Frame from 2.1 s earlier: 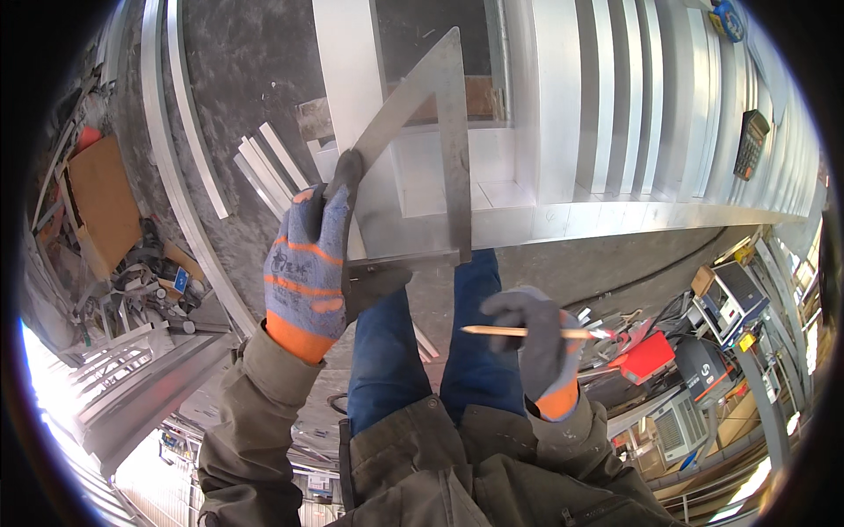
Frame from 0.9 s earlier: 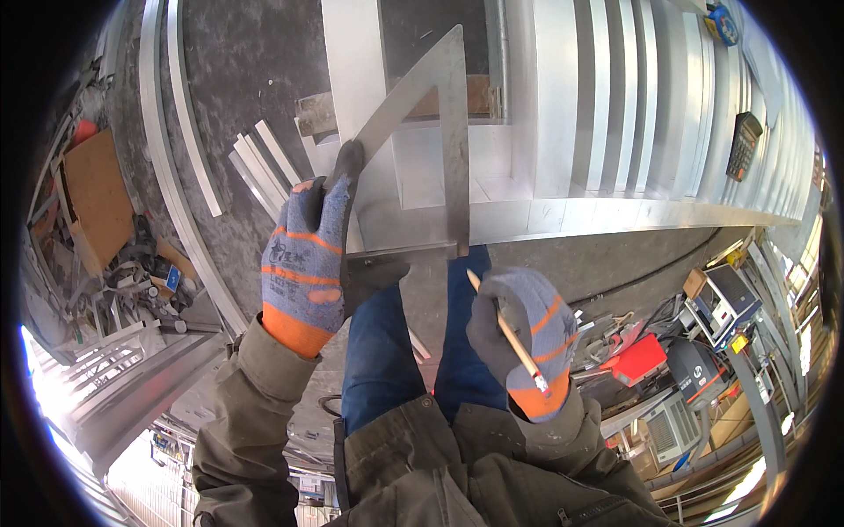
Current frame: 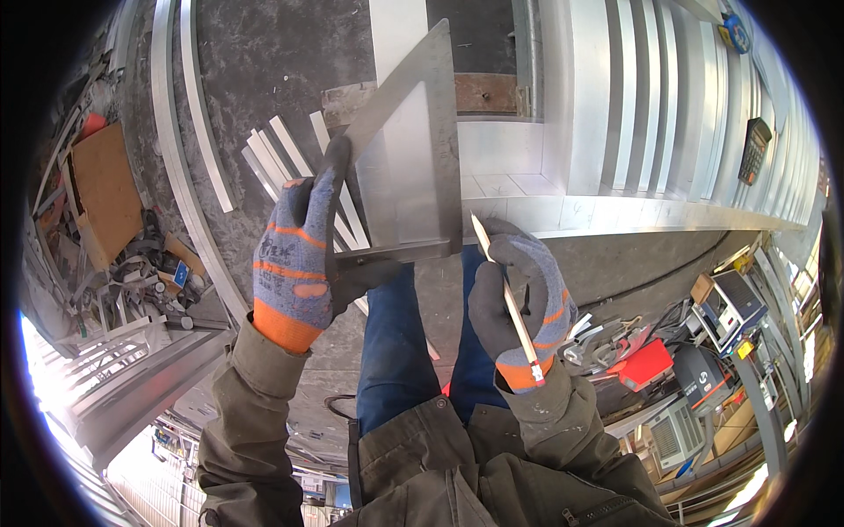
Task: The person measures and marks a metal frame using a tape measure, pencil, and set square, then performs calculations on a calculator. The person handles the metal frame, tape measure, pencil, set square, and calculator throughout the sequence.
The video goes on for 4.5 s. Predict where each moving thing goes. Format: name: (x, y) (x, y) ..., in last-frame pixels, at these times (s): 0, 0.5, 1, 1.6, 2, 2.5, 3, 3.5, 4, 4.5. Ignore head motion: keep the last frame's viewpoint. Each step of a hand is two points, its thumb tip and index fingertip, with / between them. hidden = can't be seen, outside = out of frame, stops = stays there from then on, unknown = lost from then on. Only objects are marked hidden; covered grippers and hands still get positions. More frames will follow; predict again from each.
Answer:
metal triangular set square: (406, 169) (408, 169) (410, 170) (411, 169) (395, 177) (375, 317) (380, 316) stops
wooden pencil with eraser: (509, 299) (508, 293) (510, 290) (506, 289) (526, 335) (516, 302) (529, 303) (523, 293) (497, 282) (494, 278)
left hand: (394, 269)/(347, 150) (396, 266)/(346, 148) (388, 270)/(339, 151) (397, 267)/(349, 142) (390, 276)/(317, 167) (397, 359)/(345, 326) (401, 355)/(350, 323) stops
right hand: (471, 278)/(494, 246) (479, 265)/(493, 243) (494, 260)/(499, 242) (474, 262)/(490, 238) (514, 299)/(514, 286) (504, 271)/(505, 257) (496, 292)/(517, 259) (506, 312)/(501, 326) (495, 305)/(502, 332) (489, 306)/(500, 330)

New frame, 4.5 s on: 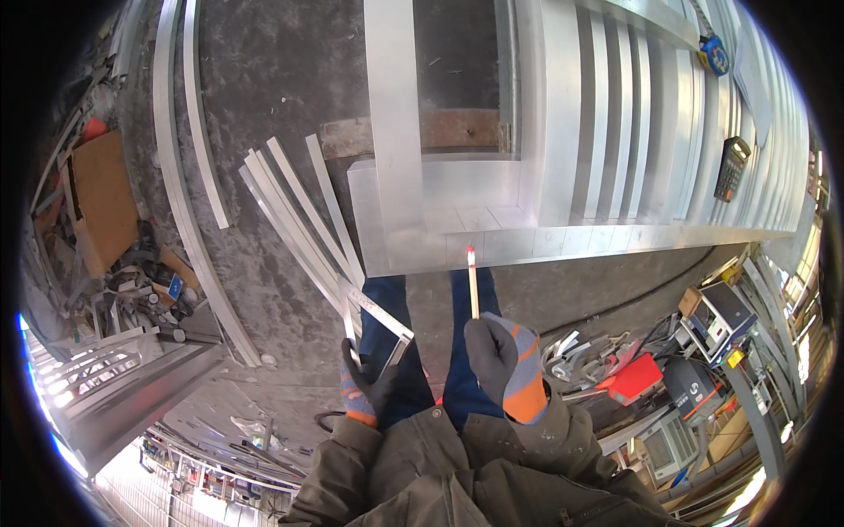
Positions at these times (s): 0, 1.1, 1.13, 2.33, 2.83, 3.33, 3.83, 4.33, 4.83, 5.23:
metal triangular set square: (373, 333) (377, 331) (377, 331) (377, 334) (376, 334) (376, 333) (375, 331) (338, 333) (363, 369) (353, 340)
wooden pencil with eraser: (475, 298) (500, 347) (492, 343) (455, 329) (499, 324) (501, 321) (532, 316) (541, 384) (590, 357) (577, 346)
left hand: (392, 368)/(346, 338) (399, 367)/(351, 340) (399, 367)/(351, 341) (399, 369)/(350, 341) (395, 369)/(351, 343) (395, 369)/(352, 342) (394, 368)/(351, 341) (370, 373)/(319, 351) (373, 384)/(362, 381) (372, 364)/(358, 362)
right hand: (470, 323)/(480, 345) (457, 327)/(460, 315) (454, 320)/(459, 304) (426, 301)/(429, 285) (476, 284)/(475, 275) (478, 281)/(478, 272) (517, 274)/(522, 264) (523, 366)/(520, 360) (580, 344)/(574, 341) (563, 342)/(574, 302)

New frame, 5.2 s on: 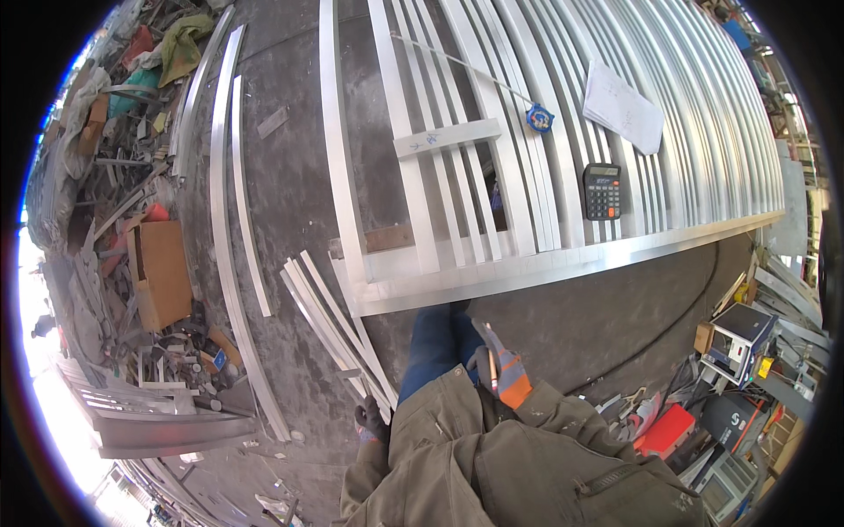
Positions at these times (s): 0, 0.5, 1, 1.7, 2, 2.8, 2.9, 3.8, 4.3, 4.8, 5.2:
metal triangular set square: (356, 383) (336, 354) (331, 321) (350, 358) (369, 377) (444, 269) (480, 258) (574, 255) (568, 253) (558, 267) (569, 268)
wooden pencil with eraser: (492, 356) (506, 345) (518, 362) (570, 338) (575, 318) (523, 310) (518, 309) (586, 273) (585, 274) (578, 293) (573, 302)
left hand: (368, 398)/(361, 403) (350, 364)/(345, 365) (344, 335)/(329, 336) (382, 366)/(353, 374) (397, 380)/(374, 398) (423, 287)/(410, 271) (461, 280)/(454, 261) (538, 290)/(532, 281) (525, 291)/(521, 285) (516, 303)/(517, 298) (528, 295)/(526, 290)
right hand: (481, 354)/(479, 324) (491, 337)/(482, 323) (509, 350)/(509, 340) (560, 301)/(552, 304) (560, 299)/(557, 298) (531, 291)/(530, 282) (521, 304)/(522, 290) (605, 272)/(601, 269) (601, 275)/(598, 272) (602, 287)/(597, 283) (612, 292)/(608, 290)

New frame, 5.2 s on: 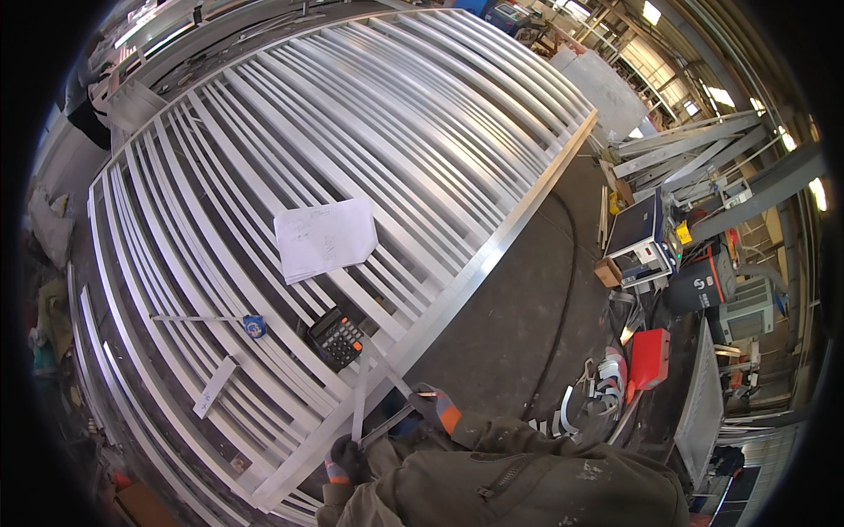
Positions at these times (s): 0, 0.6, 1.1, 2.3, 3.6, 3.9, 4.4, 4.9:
metal triangular set square: (378, 393) (380, 344) (379, 329) (372, 335) (384, 327) stops
wooden pencil with eraser: (426, 394) (462, 330) (424, 315) (403, 345) (422, 392) (422, 392) (425, 387) (501, 411)
left hand: (353, 441)/(352, 436) (361, 397)/(360, 393) (347, 382)/(341, 371) (336, 368)/(329, 356) (431, 397)/(431, 392) (414, 409)/(411, 407) (413, 397)/(410, 395) (495, 410)/(499, 408)
right hand: (410, 398)/(409, 396) (444, 338)/(446, 343) (411, 324)/(414, 324) (402, 336)/(392, 323) (521, 413)/(519, 408) (519, 418)/(522, 411) (522, 424)/(526, 414) (507, 424)/(494, 407)

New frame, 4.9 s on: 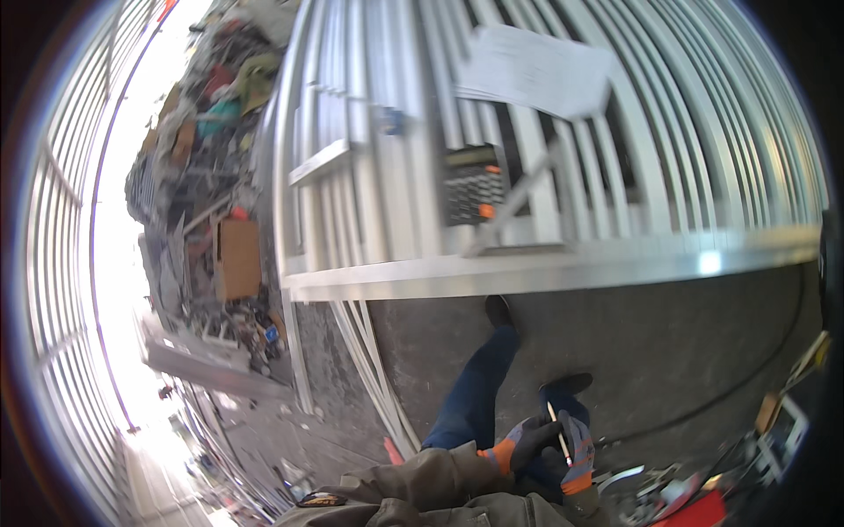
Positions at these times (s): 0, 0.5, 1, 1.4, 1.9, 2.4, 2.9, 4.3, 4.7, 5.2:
wooden pencil with eraser: (559, 433) (543, 356) (605, 236) (594, 245) (607, 243) (577, 202) (516, 173) (474, 220) (468, 217) (492, 204)
black calculator: (473, 186) (473, 186) (474, 184) (478, 189) (478, 161) (485, 169) (482, 163) (488, 164) (491, 167) (484, 162)
left hand: (559, 424)/(566, 426) (475, 355)/(475, 349) (446, 183)/(443, 166) (455, 177)/(461, 169) (458, 146)/(460, 144) (453, 162)/(460, 143) (458, 147)/(461, 144) stops
right hand: (546, 451)/(564, 419) (543, 354)/(545, 340) (601, 227)/(599, 223) (594, 247)/(598, 226) (617, 232)/(605, 227) (571, 196)/(569, 169) (532, 183)/(509, 147) (491, 229)/(482, 196) (488, 226)/(480, 192) (510, 216)/(499, 178)

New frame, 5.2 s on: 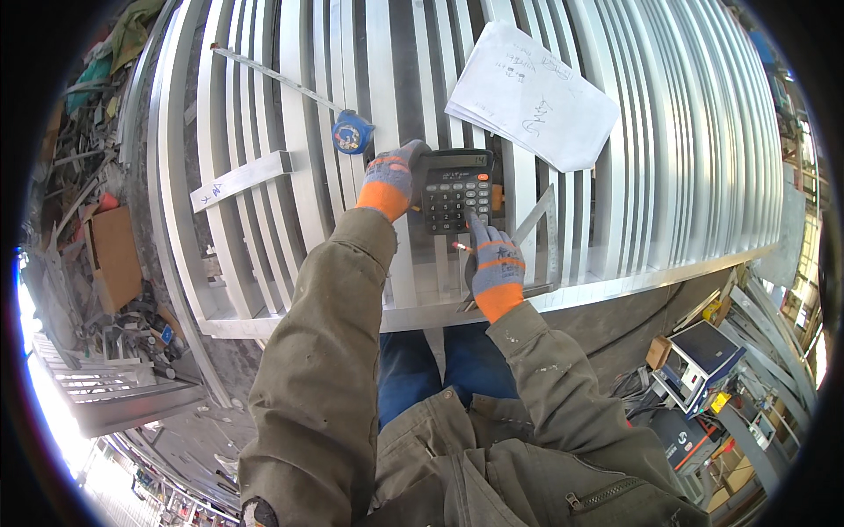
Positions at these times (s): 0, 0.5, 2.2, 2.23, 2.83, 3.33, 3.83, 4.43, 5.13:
wooden pencil with eraser: (468, 249) (445, 259) (497, 233) (496, 233) (488, 245) (486, 248) (477, 254) (456, 262) (456, 253)
right hand: (481, 257)/(471, 212) (460, 261)/(448, 218) (510, 248)/(498, 205) (509, 249)/(497, 206) (497, 255)/(486, 217) (497, 256)/(488, 220) (491, 267)/(477, 224) (469, 271)/(456, 227) (471, 271)/(462, 222)

